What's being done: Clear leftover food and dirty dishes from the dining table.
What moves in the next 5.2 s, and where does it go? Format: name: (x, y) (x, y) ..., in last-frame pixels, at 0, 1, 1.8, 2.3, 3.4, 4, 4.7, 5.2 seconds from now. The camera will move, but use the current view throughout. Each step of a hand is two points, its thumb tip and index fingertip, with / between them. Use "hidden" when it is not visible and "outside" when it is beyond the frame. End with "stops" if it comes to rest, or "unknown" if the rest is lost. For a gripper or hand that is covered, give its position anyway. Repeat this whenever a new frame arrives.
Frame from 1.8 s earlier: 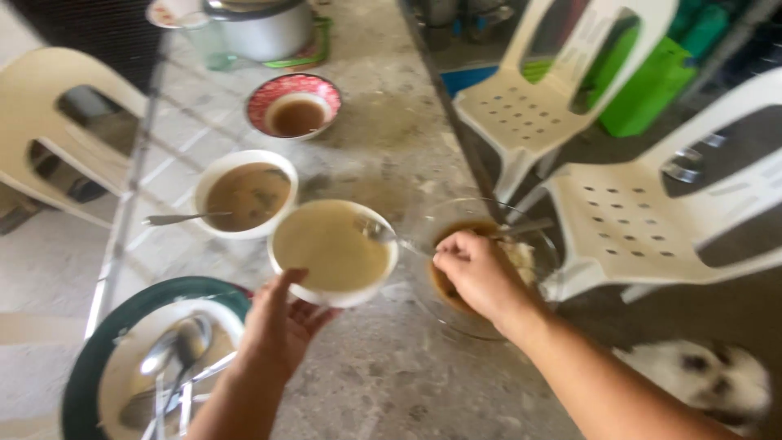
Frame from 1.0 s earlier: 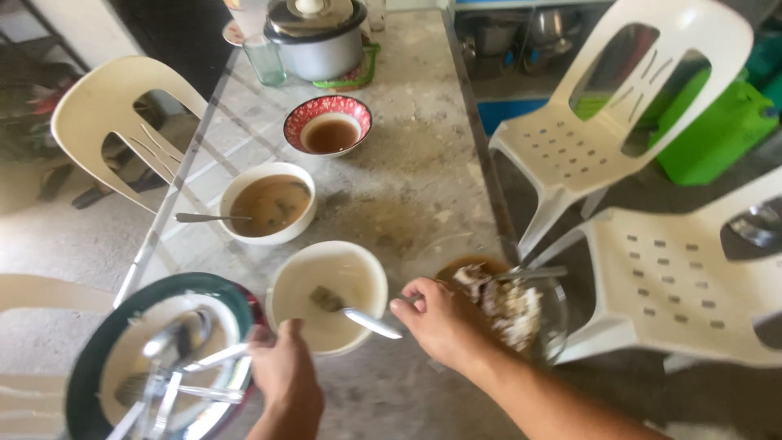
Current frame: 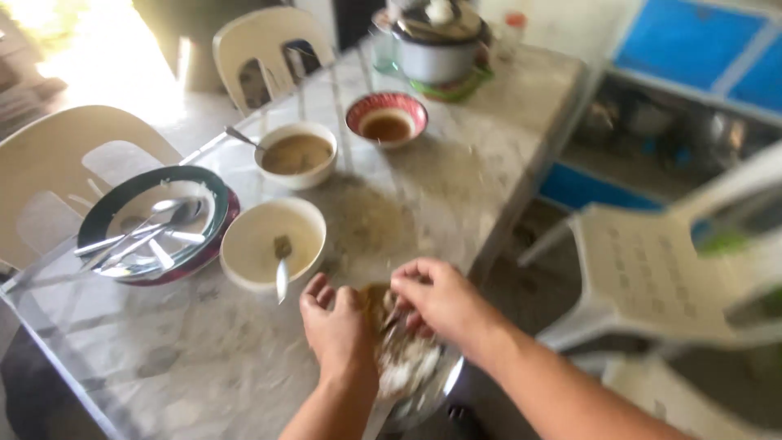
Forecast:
red floral bowl: (386, 120) (386, 120) (376, 124) (364, 142) (370, 256) (363, 263) (364, 257) (308, 282)
left hand: (344, 291)/(316, 276) (385, 170)/(371, 175) (366, 157)/(355, 157) (352, 179)/(342, 180) (313, 376)/(309, 375) (321, 380)/(317, 377) (323, 368)/(318, 362) (261, 316)/(270, 314)
right hand: (394, 283)/(391, 286) (391, 150)/(392, 159) (406, 134)/(418, 153) (387, 158)/(385, 168) (404, 253)/(402, 256) (404, 249)/(384, 214) (411, 251)/(411, 236) (352, 276)/(354, 289)

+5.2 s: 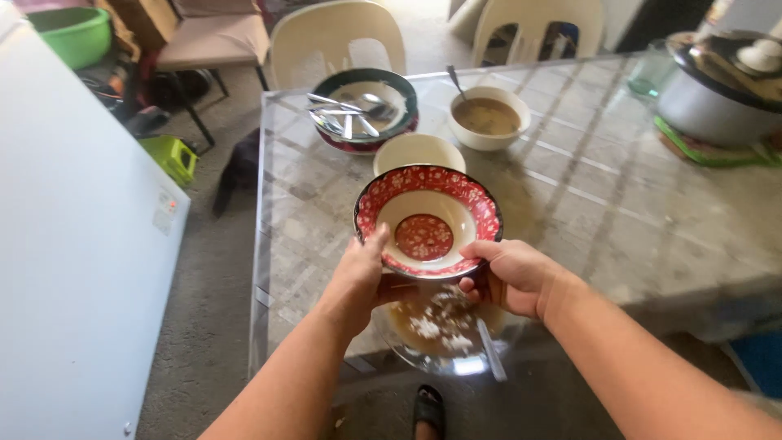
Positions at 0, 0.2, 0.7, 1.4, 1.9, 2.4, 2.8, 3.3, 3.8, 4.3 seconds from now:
empty white bowl: (419, 153) (419, 153) (447, 181) (352, 162) (345, 186) (349, 184) (345, 184) (382, 156) (376, 90) (369, 97)
red floral bowl: (428, 222) (380, 209) (292, 186) (309, 186) (303, 184) (314, 189) (312, 186) (345, 158) (345, 103) (336, 120)
metal fork: (420, 195) (425, 196) (436, 200) (354, 186) (330, 206) (331, 203) (327, 201) (362, 176) (359, 101) (346, 115)
bunch of spoons and forks: (351, 115) (351, 115) (351, 115) (351, 115) (351, 115) (366, 110) (366, 111) (376, 115) (366, 41) (368, 95)
left hand: (381, 221)/(388, 227) (340, 230)/(339, 217) (255, 201)/(261, 190) (313, 169)/(319, 165) (305, 131)/(310, 129) (355, 112)/(361, 92) (359, 120)/(380, 110) (361, 112)/(364, 117) (340, 39)/(343, 44) (340, 75)/(348, 80)
right hand: (464, 247)/(458, 258) (440, 190)/(414, 232) (439, 210)/(425, 212) (367, 187)/(350, 201) (365, 207)/(342, 242) (357, 221)/(359, 216) (340, 218)/(364, 212) (363, 196)/(384, 199) (363, 113)/(381, 108) (360, 118)/(368, 120)

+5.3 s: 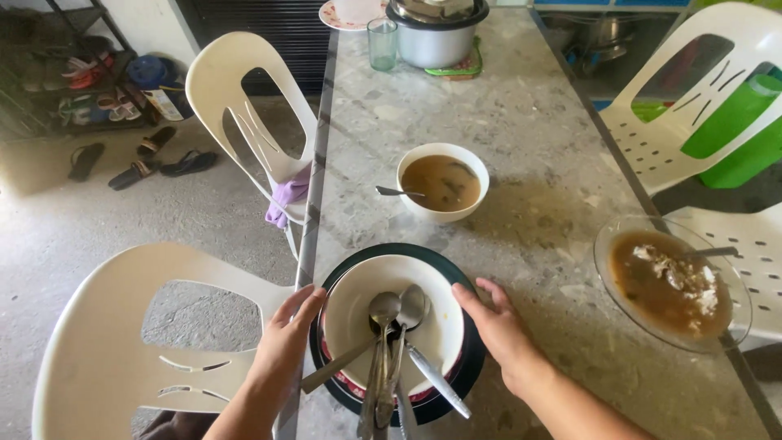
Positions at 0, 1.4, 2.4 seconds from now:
empty white bowl: (392, 324) outside outside
red floral bowl: (389, 389) outside outside
metal fork: (425, 369) outside outside
bunch of spoons and forks: (385, 354) outside outside
stack of plates with green-rimmed top plate: (397, 336) outside outside
left hand: (321, 296)/(305, 291) outside outside
right hand: (456, 292)/(482, 282) outside outside

